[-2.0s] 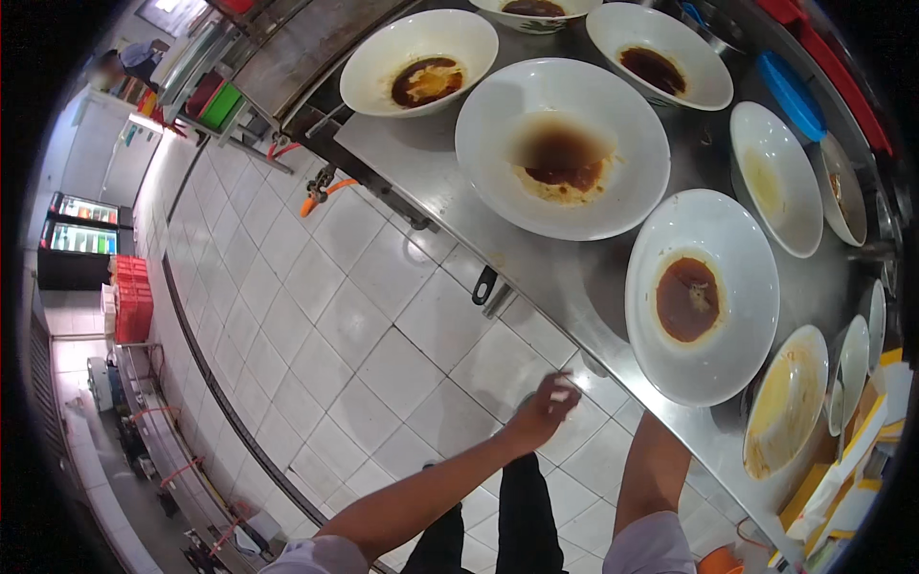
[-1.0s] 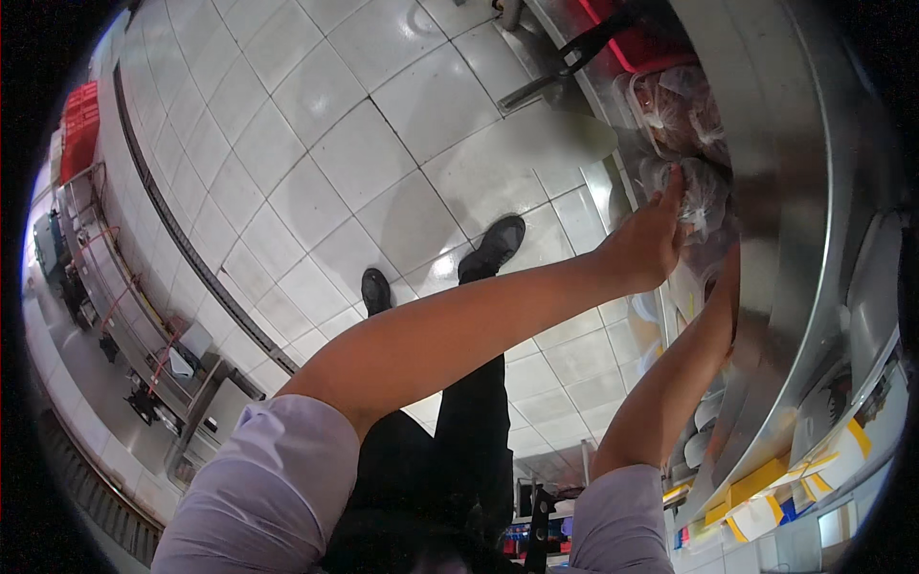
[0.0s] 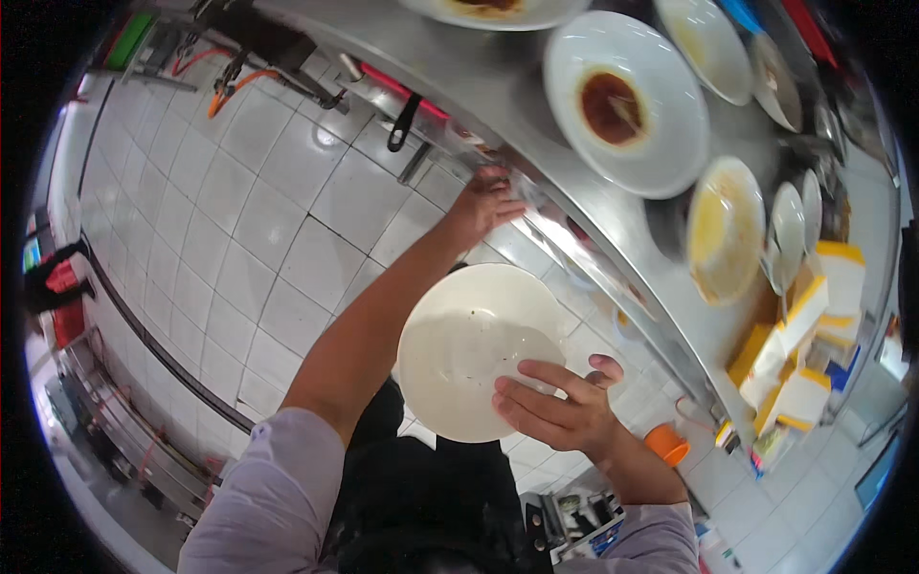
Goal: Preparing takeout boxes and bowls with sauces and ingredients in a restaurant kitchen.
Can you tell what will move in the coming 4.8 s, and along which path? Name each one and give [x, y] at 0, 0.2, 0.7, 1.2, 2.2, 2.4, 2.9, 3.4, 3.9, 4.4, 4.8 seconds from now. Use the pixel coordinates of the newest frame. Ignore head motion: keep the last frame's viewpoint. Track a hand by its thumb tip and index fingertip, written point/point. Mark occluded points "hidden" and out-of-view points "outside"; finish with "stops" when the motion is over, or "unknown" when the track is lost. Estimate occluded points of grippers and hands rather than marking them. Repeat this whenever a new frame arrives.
white ceramic bowl: [481, 352] [568, 407] [712, 458] [522, 571] outside outside outside [775, 519] [759, 143] [745, 137] [734, 143]
white bowl with a fork: [785, 237] [785, 237] [785, 237] [785, 237] [785, 237] [785, 237] [785, 237] [785, 237] [807, 246] [796, 247] [805, 263]
left hand: [502, 206]/[505, 171] [513, 190]/[515, 174] [408, 227]/[399, 205] [307, 392]/[335, 361] [685, 560]/[679, 525] outside/[704, 544] outside [776, 560]/[789, 424] [757, 81]/[715, 86] [741, 81]/[705, 86] [734, 98]/[697, 86]
right hand: [515, 402]/[503, 402] [598, 459]/[584, 467] [704, 512]/[699, 522] outside outside outside outside [612, 512]/[605, 491] [790, 269]/[798, 237] [765, 223]/[764, 188] [757, 231]/[763, 195]

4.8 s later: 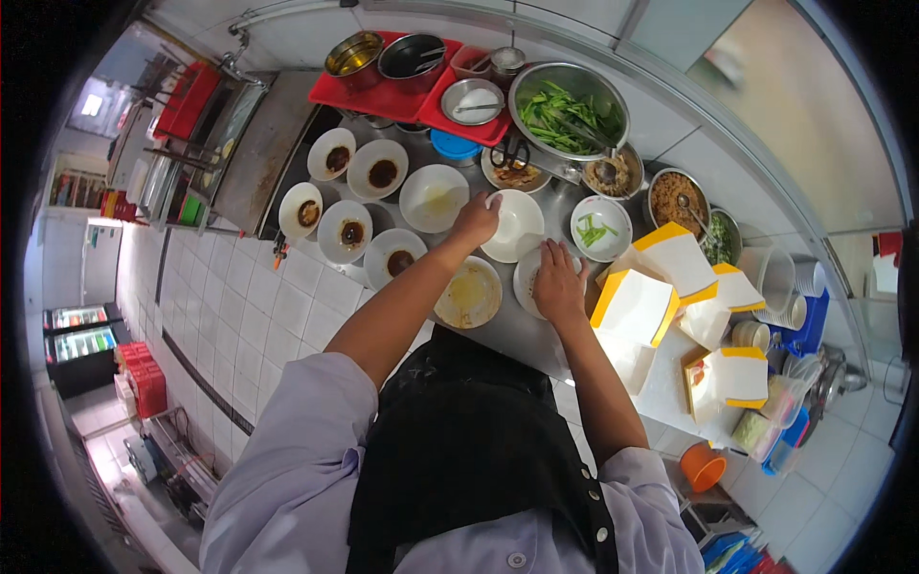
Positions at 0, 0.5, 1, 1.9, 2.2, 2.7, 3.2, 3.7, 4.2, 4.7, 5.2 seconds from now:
white ceramic bowl: [511, 225] [511, 228] [491, 221] stops
steel pot of yellow oil: [355, 60] [355, 60] [355, 60] [389, 58] [381, 60] [355, 66] [393, 160] [455, 212] [442, 194] [415, 168] [362, 79]
metal oil spoon: hidden hidden hidden [402, 60] [392, 58] [366, 65] [401, 157] [478, 207] [524, 216] [408, 165] [353, 83]
left hand: [503, 196]/[492, 198] [517, 226]/[490, 196] [510, 223]/[499, 213] [358, 60]/[359, 75] [355, 64]/[354, 75] [324, 70]/[327, 83] [362, 159]/[363, 171] [425, 209]/[420, 219] [414, 195]/[412, 206] [381, 169]/[385, 182] [332, 86]/[336, 98]
right hand: [548, 271]/[551, 244] [541, 252]/[551, 229] [540, 244]/[558, 231] [380, 192]/[382, 189] [399, 194]/[398, 193] [370, 75]/[410, 72] [424, 144]/[430, 142] [535, 206]/[521, 210] [557, 250]/[554, 238] [456, 167]/[458, 167] [415, 72]/[425, 69]

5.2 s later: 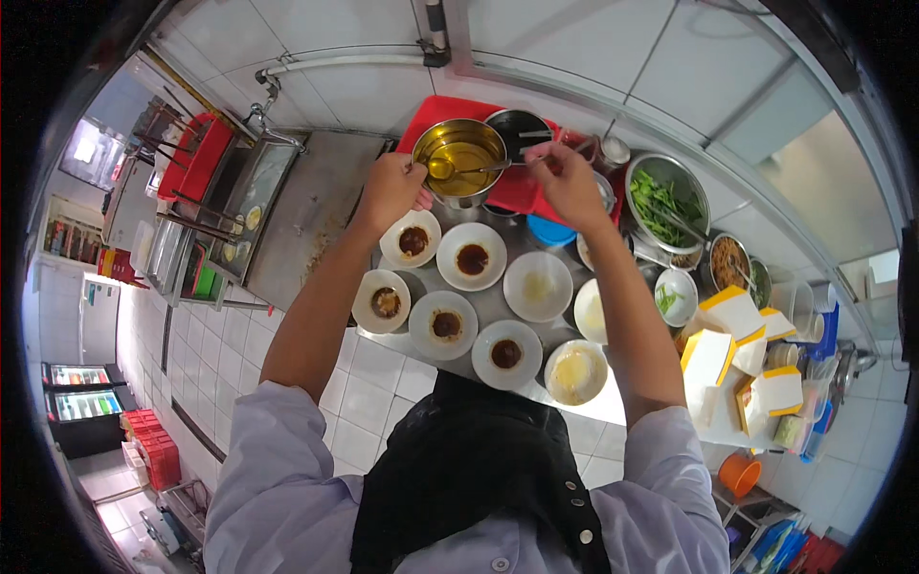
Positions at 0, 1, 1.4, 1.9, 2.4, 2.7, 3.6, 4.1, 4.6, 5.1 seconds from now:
steel pot of yellow oil: [459, 161] [443, 129] stops
metal oil spoon: [468, 169] [451, 122] [451, 122] hidden hidden hidden hidden hidden hidden hidden
steel pot of dark sauce: [518, 136] [518, 136] [512, 141] [510, 157] [493, 256] [475, 277] [559, 311] [573, 322] [550, 312] [560, 277]
small metal sauce ladle: [534, 135] [548, 135] [538, 134] [546, 142] [567, 235] [563, 280] [579, 297] [623, 314] [638, 322] [585, 268]
left hand: [423, 165]/[426, 180] [448, 148]/[442, 172] [501, 151]/[500, 152] [480, 165]/[484, 167] [461, 269]/[465, 256] [449, 290]/[451, 277] [526, 317]/[528, 306] [541, 326]/[543, 308] [518, 322]/[519, 308] [519, 285]/[521, 276]
right hand: [532, 162]/[535, 157] [559, 129]/[566, 129] [556, 122]/[555, 125] [577, 129]/[566, 136] [614, 233]/[601, 228] [592, 283]/[586, 279] [608, 299]/[600, 294] [661, 324]/[650, 316] [650, 343]/[649, 332] [624, 270]/[617, 259]

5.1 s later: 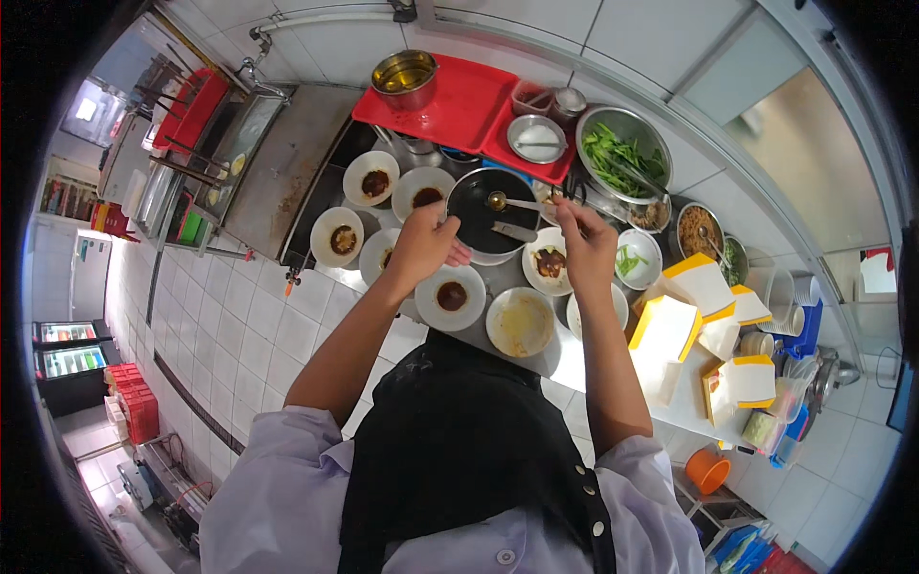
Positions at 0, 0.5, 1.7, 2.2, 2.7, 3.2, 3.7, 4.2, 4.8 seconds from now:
steel pot of dark sauce: [492, 211] [473, 105] [468, 99] stops
small metal sauce ladle: [520, 204] [497, 108] [488, 90] stops
small steel bowl of white seasoning: [536, 139] [536, 139] [493, 252] [482, 269] [481, 273] [507, 283] [532, 290] [533, 265] [530, 136]
small metal seasoning spoon: [540, 145] [540, 145] [505, 249] [516, 245] [524, 260] [528, 274] [549, 288] [549, 255] [535, 132]
left hand: [455, 219]/[460, 214] [439, 112]/[447, 116] [469, 248]/[475, 250] [461, 269]/[469, 267] [458, 271]/[466, 273] [486, 279]/[492, 277] [514, 285]/[515, 290] [507, 262]/[513, 258] [508, 132]/[515, 139]
right hand: [561, 209]/[556, 199] [544, 158]/[562, 158] [529, 239]/[533, 240] [533, 237]/[528, 239] [521, 242]/[517, 247] [553, 265]/[547, 269] [569, 280]/[565, 283] [572, 247]/[569, 242] [560, 119]/[579, 92]

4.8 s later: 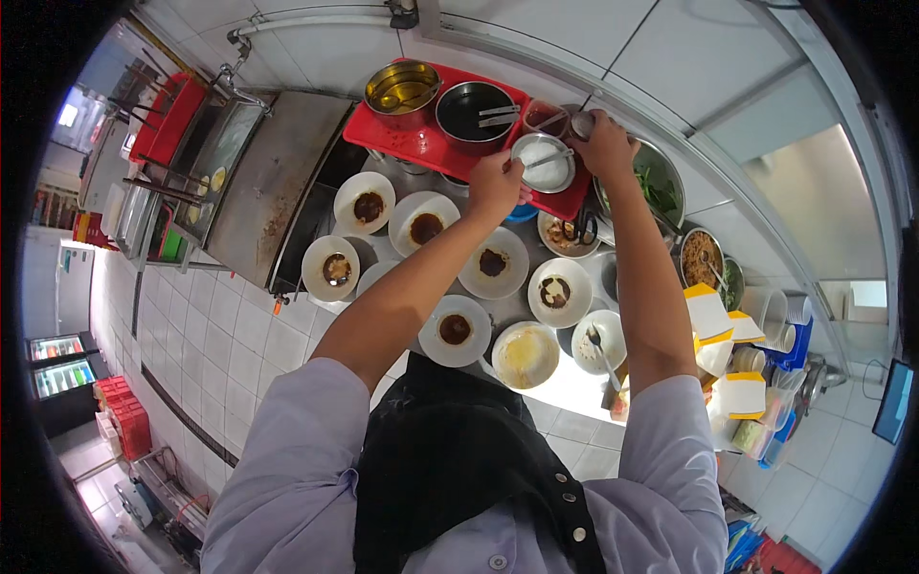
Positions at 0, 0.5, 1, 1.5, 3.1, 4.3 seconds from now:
metal shaker can: [583, 128] [625, 162] [605, 306] [589, 295] [513, 265] [413, 388]
left hand: [520, 158]/[526, 164] [535, 176]/[525, 159] [560, 281]/[568, 260] [425, 385]/[430, 385] [326, 386]/[334, 389] [442, 408]/[396, 374]
right hand: [573, 142]/[594, 113] [632, 163]/[648, 144] [603, 313]/[616, 295] [582, 300]/[613, 274] [514, 268]/[550, 247] [431, 351]/[408, 361]

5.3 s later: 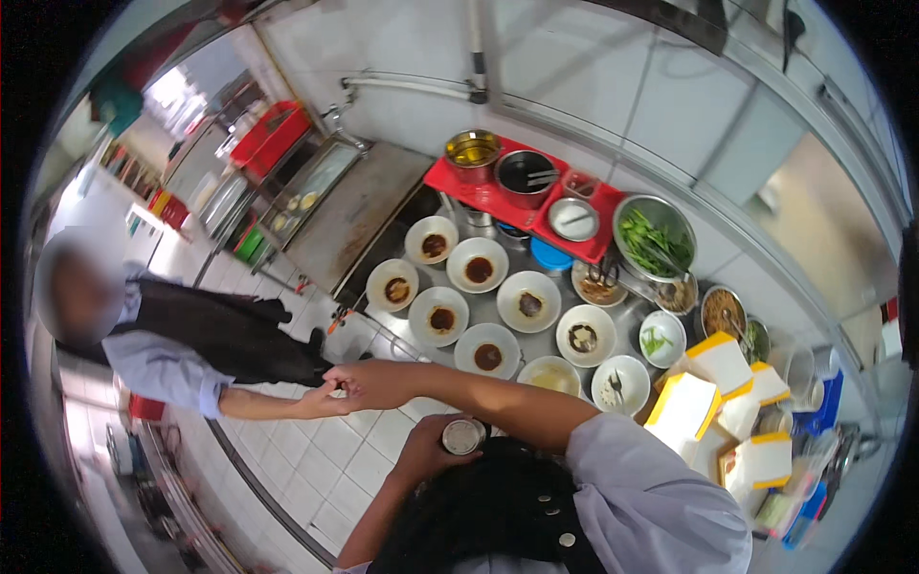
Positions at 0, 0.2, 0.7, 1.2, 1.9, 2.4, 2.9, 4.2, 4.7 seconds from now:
metal shaker can: [462, 438] [475, 364] [616, 185] [606, 195] stops
small plastic tub of brown sauce: [580, 184] [580, 184] [580, 184] [586, 192] [590, 181] [571, 215] [491, 272] [541, 299] [577, 200]
small thin sauce spoon: hidden hidden hidden hidden [605, 176] [587, 210] [559, 275] [613, 308] [583, 206]
left hand: [476, 453]/[463, 417] [497, 384]/[483, 337] [574, 208]/[591, 169] [564, 201]/[585, 180] [572, 190]/[590, 167] [554, 230]/[581, 194] [481, 290]/[497, 250] [527, 315]/[545, 273] [568, 218]/[580, 178]
right hand: [345, 412]/[331, 384] [458, 360]/[465, 318] [600, 200]/[620, 173] [600, 209]/[613, 181] [603, 173]/[617, 171] [597, 203]/[601, 201] [583, 267]/[584, 269] [637, 312]/[641, 310] [612, 237]/[617, 232]

